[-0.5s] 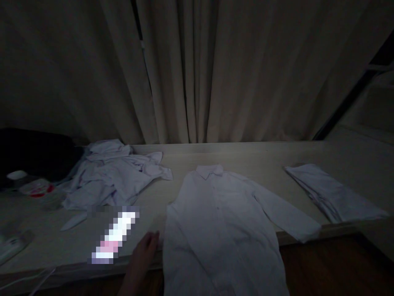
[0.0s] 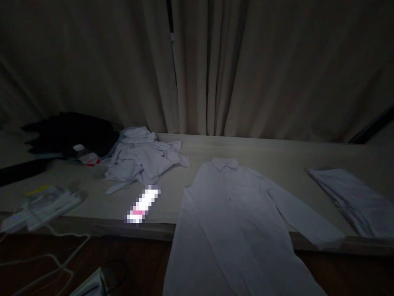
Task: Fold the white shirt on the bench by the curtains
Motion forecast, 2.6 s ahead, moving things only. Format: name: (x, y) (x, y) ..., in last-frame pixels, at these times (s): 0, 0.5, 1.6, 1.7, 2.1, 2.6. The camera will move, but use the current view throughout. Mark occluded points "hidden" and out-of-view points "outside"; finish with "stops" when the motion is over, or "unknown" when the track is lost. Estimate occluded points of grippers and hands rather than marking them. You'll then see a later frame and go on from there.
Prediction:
white collared long-sleeve shirt: (233, 229) (231, 216) (223, 194) (222, 194) stops

